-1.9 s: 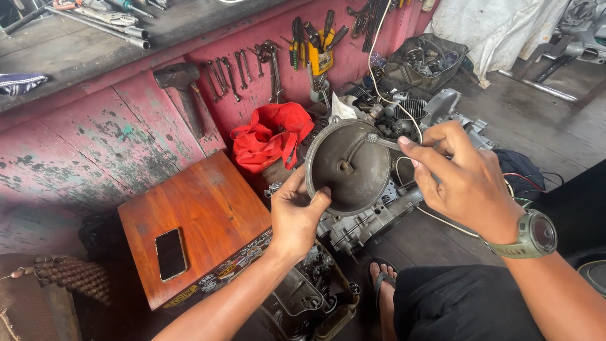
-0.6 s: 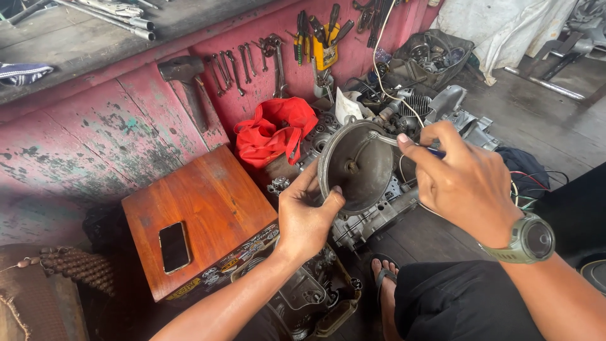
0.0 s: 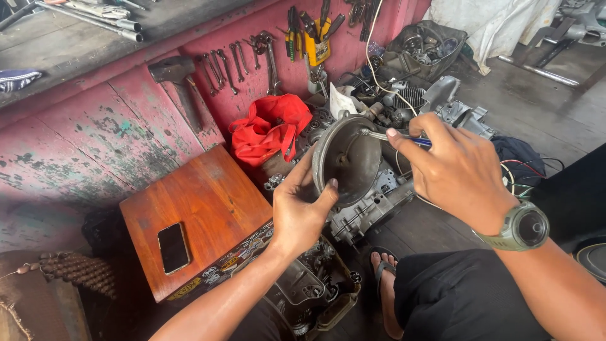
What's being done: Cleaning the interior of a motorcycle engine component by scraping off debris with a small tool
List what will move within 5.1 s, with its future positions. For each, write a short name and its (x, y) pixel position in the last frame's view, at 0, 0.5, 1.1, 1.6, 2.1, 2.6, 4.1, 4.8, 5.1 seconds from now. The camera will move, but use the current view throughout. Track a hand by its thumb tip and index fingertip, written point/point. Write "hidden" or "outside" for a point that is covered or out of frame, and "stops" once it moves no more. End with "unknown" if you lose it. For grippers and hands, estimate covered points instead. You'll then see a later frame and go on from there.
round gray metal engine cover: (347, 163) (351, 165) (358, 176) (358, 176) (355, 174) (350, 167) (342, 156) (325, 149) (327, 150)
small blue-handled metal scraping tool: (400, 139) (392, 144) (403, 148) (403, 149) (411, 145) (416, 142) (409, 154) (403, 149) (412, 144)
left hand: (336, 182)/(317, 143) (341, 177)/(320, 143) (336, 178)/(321, 148) (335, 178)/(323, 148) (336, 179)/(324, 147) (328, 172)/(314, 142) (327, 172)/(307, 134) (296, 162)/(282, 133) (297, 164)/(283, 133)
right hand: (425, 146)/(394, 138) (422, 156)/(384, 140) (405, 149)/(401, 149) (400, 152)/(401, 153) (407, 143)/(411, 145) (409, 141)/(413, 152) (400, 154)/(407, 159) (408, 152)/(412, 153) (416, 147)/(422, 150)

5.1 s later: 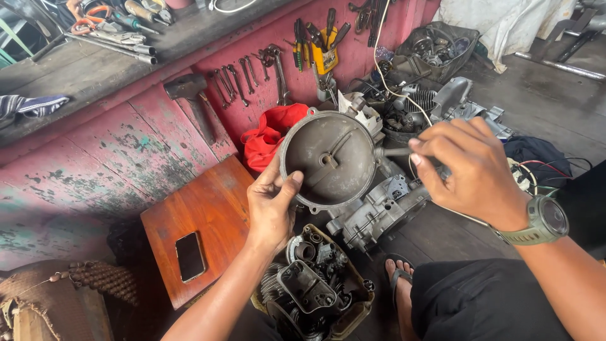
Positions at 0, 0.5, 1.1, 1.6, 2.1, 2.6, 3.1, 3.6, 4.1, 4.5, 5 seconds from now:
round gray metal engine cover: (329, 159) (322, 157) (331, 160) (278, 176) (229, 204) (241, 198) (246, 196) (250, 195) (262, 193) (269, 193) (279, 190)
small blue-handled metal scraping tool: (411, 152) (404, 157) (397, 179) (339, 181) (300, 190) (318, 186) (328, 203) (335, 178) (348, 184) (354, 193) (360, 186)
left hand: (300, 174)/(286, 144) (292, 171)/(278, 144) (306, 173)/(290, 141) (245, 194)/(229, 165) (191, 234)/(170, 196) (199, 225)/(182, 189) (207, 219)/(197, 182) (211, 217)/(202, 181) (225, 215)/(217, 177) (233, 215)/(221, 174) (243, 211)/(227, 173)
right hand: (415, 154)/(422, 157) (411, 166)/(414, 162) (396, 195)/(395, 189) (340, 193)/(332, 185) (307, 195)/(301, 188) (326, 188)/(321, 184) (331, 204)/(335, 200) (341, 190)/(346, 186) (350, 193)/(357, 185) (357, 197)/(365, 199) (361, 191)/(371, 190)

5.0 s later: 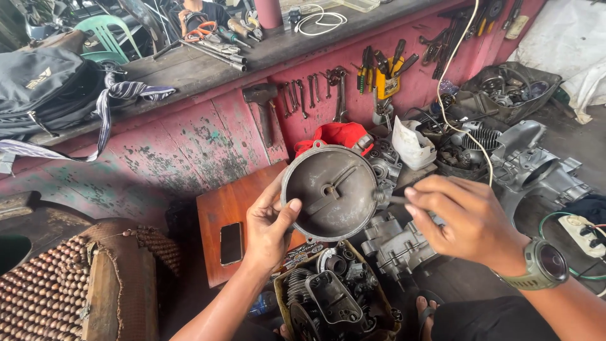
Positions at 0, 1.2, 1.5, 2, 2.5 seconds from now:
round gray metal engine cover: (330, 192) (347, 185) (350, 183) (359, 179) (361, 180)
small blue-handled metal scraping tool: (409, 201) (420, 199) (427, 204) (443, 195) (439, 212)
left hand: (297, 204)/(288, 169) (312, 195)/(303, 164) (315, 191)/(309, 161) (324, 187)/(318, 157) (325, 188)/(319, 158)
right hand: (409, 205)/(419, 206) (420, 204)/(428, 207) (427, 209)/(436, 211) (442, 198)/(450, 198) (434, 222)/(437, 219)

